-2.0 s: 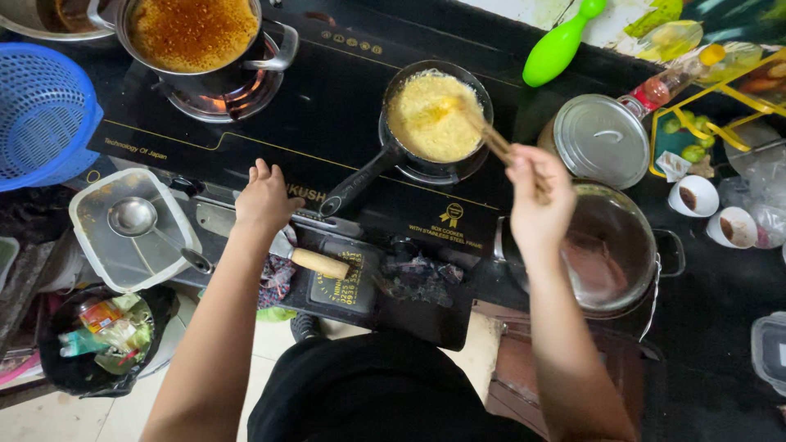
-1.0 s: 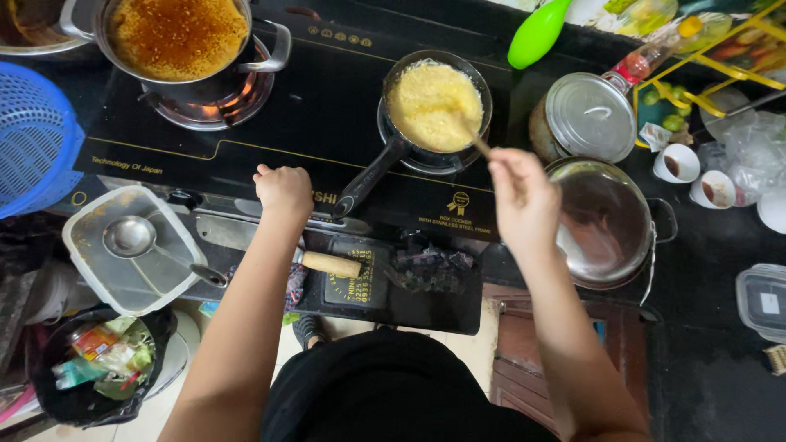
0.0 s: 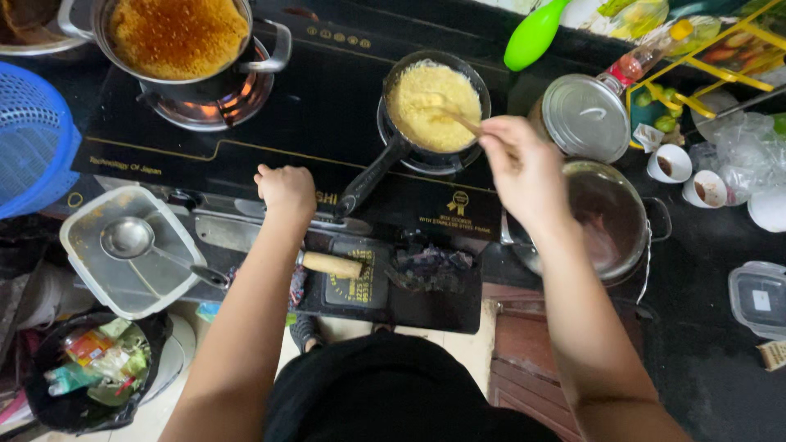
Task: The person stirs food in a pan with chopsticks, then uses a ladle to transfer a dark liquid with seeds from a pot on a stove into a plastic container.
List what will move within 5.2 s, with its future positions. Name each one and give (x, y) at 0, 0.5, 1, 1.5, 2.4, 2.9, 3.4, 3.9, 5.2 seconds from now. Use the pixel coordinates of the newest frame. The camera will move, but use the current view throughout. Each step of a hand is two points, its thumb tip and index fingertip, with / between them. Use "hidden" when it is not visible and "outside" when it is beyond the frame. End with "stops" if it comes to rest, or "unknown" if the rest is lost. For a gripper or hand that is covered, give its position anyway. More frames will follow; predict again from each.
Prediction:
pair of wooden chopsticks: (479, 130) (501, 132) (453, 132) (450, 93) (500, 113) (480, 137) (469, 102) (490, 109) (472, 127)
right hand: (482, 140)/(486, 125) (510, 134)/(514, 120) (465, 134)/(469, 113) (458, 91)/(459, 80) (515, 108)/(516, 98) (473, 142)/(475, 133) (482, 94)/(484, 81) (507, 101)/(508, 86) (493, 129)/(489, 119)

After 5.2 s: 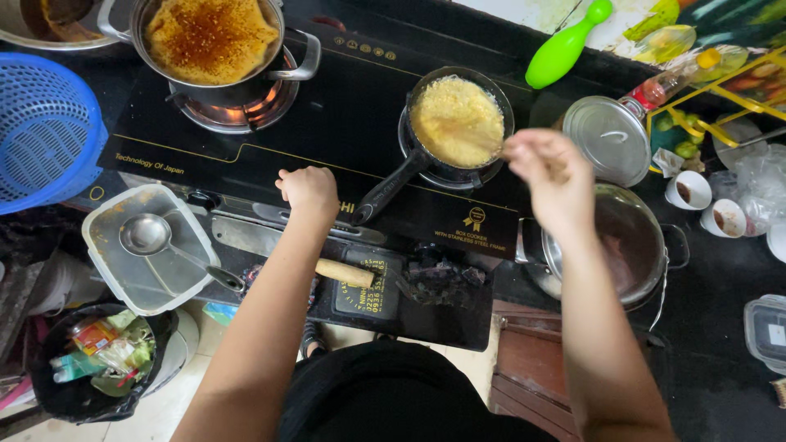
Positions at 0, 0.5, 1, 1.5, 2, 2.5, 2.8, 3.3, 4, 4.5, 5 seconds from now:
pair of wooden chopsticks: (499, 145) (481, 138) (483, 162) (482, 173) (500, 174) (523, 165) (537, 146) (508, 186) (509, 204) (513, 188) (482, 199)
left hand: (318, 200)/(312, 188) (313, 194)/(311, 192) (314, 197)/(308, 192) (316, 197)/(305, 183) (313, 192)/(309, 189) (316, 198)/(307, 186) (318, 188)/(314, 184) (321, 198)/(320, 199) (336, 207)/(315, 186) (275, 283)/(278, 261) (87, 333)/(66, 312)
right hand: (521, 149)/(517, 138) (495, 146)/(492, 135) (492, 171)/(490, 160) (503, 181)/(499, 169) (528, 172)/(523, 164) (553, 155)/(553, 139) (567, 136)/(574, 121) (531, 202)/(533, 186) (517, 251)/(522, 237) (457, 241)/(480, 223) (242, 335)/(249, 289)

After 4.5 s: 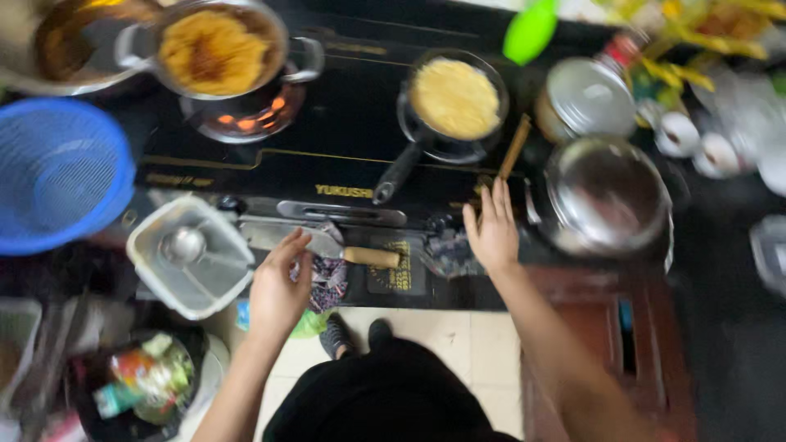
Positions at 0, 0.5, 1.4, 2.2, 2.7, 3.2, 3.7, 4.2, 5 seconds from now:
pair of wooden chopsticks: (511, 157) (483, 169) stops
steel ladle with black handle: (209, 255) (209, 255) (246, 65) (233, 53) (232, 90) (193, 68) (226, 52) (235, 52) (240, 60)
clear plastic container: (190, 255) (190, 255) (147, 256) (195, 281) (198, 287) stops
black stove knob: (231, 205) (231, 205) (231, 205) (231, 205) (231, 205) (217, 216) (214, 216) (215, 217) (202, 214)
left hand: (308, 256)/(308, 237) (146, 322)/(127, 305) (127, 233)/(119, 212) (114, 269)/(123, 270) (173, 218)/(168, 230) (204, 218)/(186, 231) (211, 223)/(184, 229) (208, 220)/(208, 240) (195, 212)/(185, 219)
right hand: (466, 207)/(485, 187) (281, 317)/(282, 274) (221, 73)/(232, 72) (201, 77)/(202, 64) (194, 88)/(200, 83) (157, 108)/(147, 87) (199, 102)/(193, 83) (208, 99)/(204, 79) (209, 95)/(210, 79)

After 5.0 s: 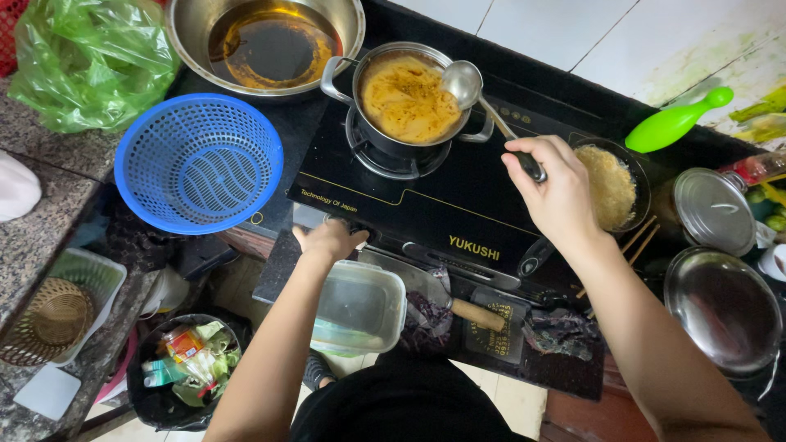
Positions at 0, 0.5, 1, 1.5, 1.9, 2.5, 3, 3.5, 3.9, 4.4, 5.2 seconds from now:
steel ladle with black handle: (495, 118) (482, 142) (442, 124) (439, 85) (469, 90) (495, 138) (451, 135) (467, 96) (457, 135) (327, 186) (86, 425)
left hand: (367, 234)/(347, 235) (347, 211)/(302, 182) (345, 214)/(305, 182) (341, 214)/(304, 186) (342, 215)/(303, 184) (343, 214)/(304, 185) (344, 214)/(303, 182) (321, 213)/(292, 192) (279, 278)/(255, 263) (212, 367)/(190, 359) outside
right hand: (503, 162)/(510, 149) (505, 155)/(507, 149) (476, 114)/(474, 117) (473, 64)/(470, 75) (507, 84)/(504, 88) (523, 146)/(523, 143) (489, 135)/(484, 136) (524, 90)/(517, 90) (501, 124)/(497, 124) (388, 177)/(387, 179) (124, 421)/(113, 420)

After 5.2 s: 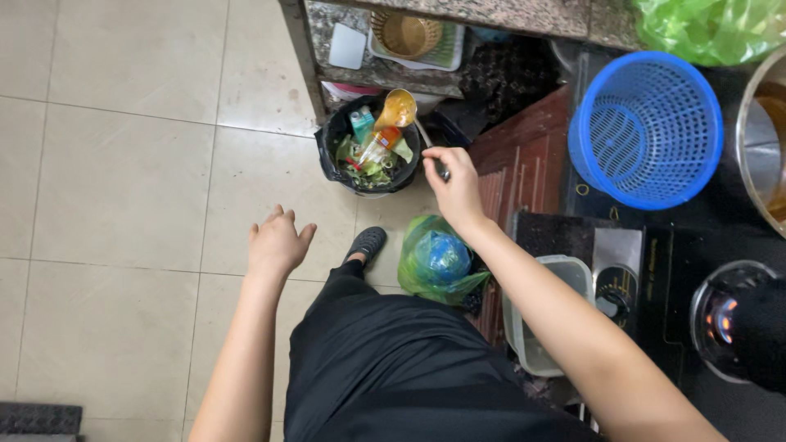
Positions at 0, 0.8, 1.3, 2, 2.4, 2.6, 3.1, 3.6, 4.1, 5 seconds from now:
steel ladle with black handle: (421, 133) (442, 149) outside outside outside outside outside outside outside outside
left hand: (312, 228)/(291, 218) (351, 221)/(334, 203) (553, 258)/(554, 238) (598, 290)/(626, 250) (599, 289)/(621, 256) (599, 288)/(619, 257) (599, 286)/(621, 253) (600, 288)/(620, 258) (601, 286)/(622, 258) (601, 286)/(626, 255)
right hand: (428, 162)/(427, 152) (475, 161)/(469, 157) outside outside outside outside outside outside outside outside

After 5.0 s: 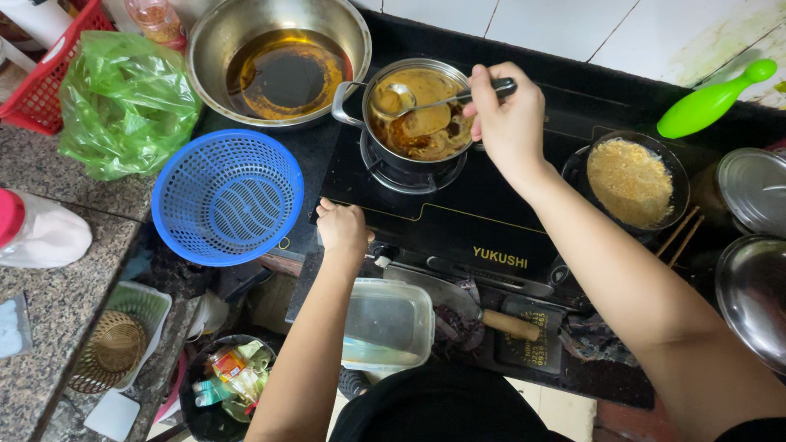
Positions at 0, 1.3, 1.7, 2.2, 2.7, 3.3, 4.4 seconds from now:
steel ladle with black handle: (440, 103) (505, 135) (482, 156) (482, 162) (516, 144) (511, 107) (441, 107)
right hand: (475, 70)/(471, 88) (537, 146)/(536, 144) (523, 158)/(518, 161) (541, 153)/(527, 159) (579, 127)/(564, 139) (567, 76)/(556, 92) (475, 89)/(473, 97)

